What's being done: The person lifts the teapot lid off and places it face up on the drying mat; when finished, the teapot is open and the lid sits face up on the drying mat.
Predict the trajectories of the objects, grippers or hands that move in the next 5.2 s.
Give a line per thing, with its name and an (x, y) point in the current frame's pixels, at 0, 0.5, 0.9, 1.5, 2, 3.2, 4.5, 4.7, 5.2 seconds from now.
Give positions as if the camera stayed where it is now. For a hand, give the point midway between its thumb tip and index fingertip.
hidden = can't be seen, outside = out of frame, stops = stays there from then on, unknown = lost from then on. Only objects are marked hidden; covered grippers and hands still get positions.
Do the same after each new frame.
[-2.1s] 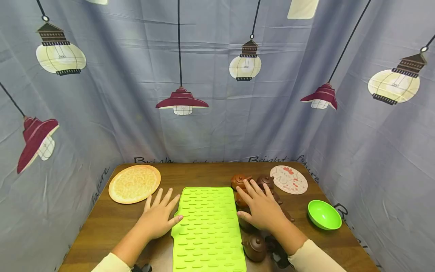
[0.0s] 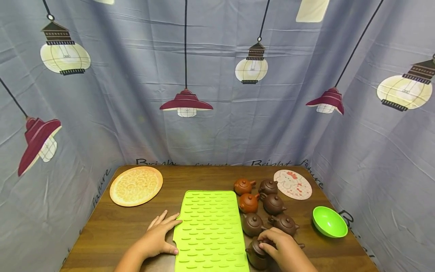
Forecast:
dark brown clay teapot lid: (258, 246) (242, 235) (229, 228) (218, 229) (204, 239) (193, 253) stops
right hand: (262, 247) (250, 237) (237, 230) (222, 229) (208, 239) (200, 254) (205, 251) (207, 248) (221, 235)

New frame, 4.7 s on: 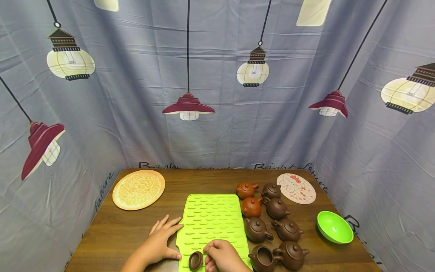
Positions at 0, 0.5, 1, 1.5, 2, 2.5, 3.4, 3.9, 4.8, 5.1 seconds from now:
dark brown clay teapot lid: (294, 251) (294, 251) (294, 251) (294, 251) (294, 251) (294, 251) (293, 251) (292, 251) (286, 245) (280, 243)
right hand: (209, 253) (223, 240) (242, 233) (263, 232) (280, 234) (294, 240) (298, 251) (298, 251) (293, 246) (288, 244)

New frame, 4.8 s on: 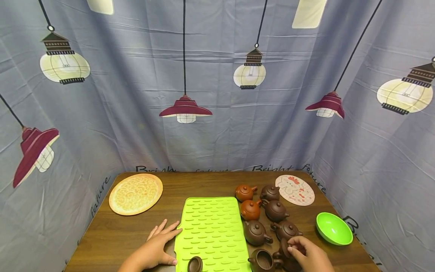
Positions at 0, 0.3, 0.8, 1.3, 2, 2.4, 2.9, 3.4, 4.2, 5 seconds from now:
dark brown clay teapot lid: (285, 248) (280, 246) (275, 239) (266, 238) (252, 243) (242, 246) (231, 248) (220, 258) (219, 262) (221, 263)
right hand: (293, 248) (288, 246) (282, 244) (274, 242) (255, 241) (244, 247) (233, 249) (226, 262) (228, 267) unknown

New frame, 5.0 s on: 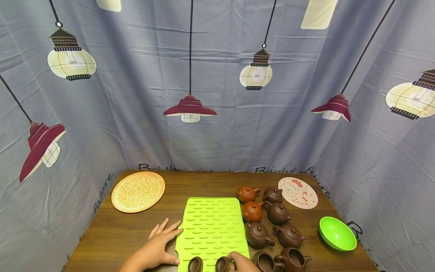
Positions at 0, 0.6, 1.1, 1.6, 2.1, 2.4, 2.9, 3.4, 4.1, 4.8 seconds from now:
small brown clay teapot lid: (258, 230) (258, 230) (258, 230) (258, 230) (258, 229) (258, 229) (257, 229) (255, 228) (249, 226) (244, 219)

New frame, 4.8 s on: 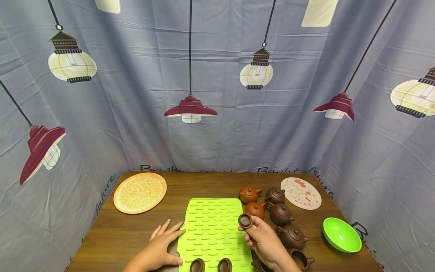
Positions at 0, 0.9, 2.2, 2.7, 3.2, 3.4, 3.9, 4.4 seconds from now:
small brown clay teapot lid: (245, 221) (223, 224) (199, 243) stops
right hand: (246, 222) (224, 224) (204, 245) (206, 248) (213, 243) (214, 241) (236, 229) (267, 224)

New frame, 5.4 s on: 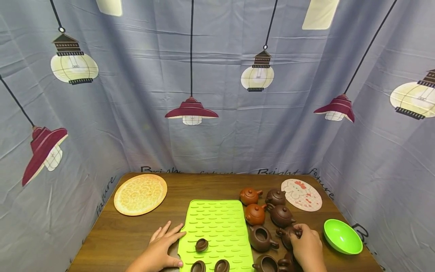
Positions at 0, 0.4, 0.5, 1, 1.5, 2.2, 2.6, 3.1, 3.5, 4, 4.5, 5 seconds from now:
small brown clay teapot lid: (296, 234) (295, 235) (295, 235) (294, 234) (288, 224) (274, 219) (261, 218) (241, 223) (225, 231) (220, 239) (219, 245) (221, 247)
right hand: (298, 232) (302, 234) (302, 234) (303, 234) (298, 226) (280, 221) (265, 217) (246, 225) (230, 232) (226, 241) (226, 247) (228, 249)

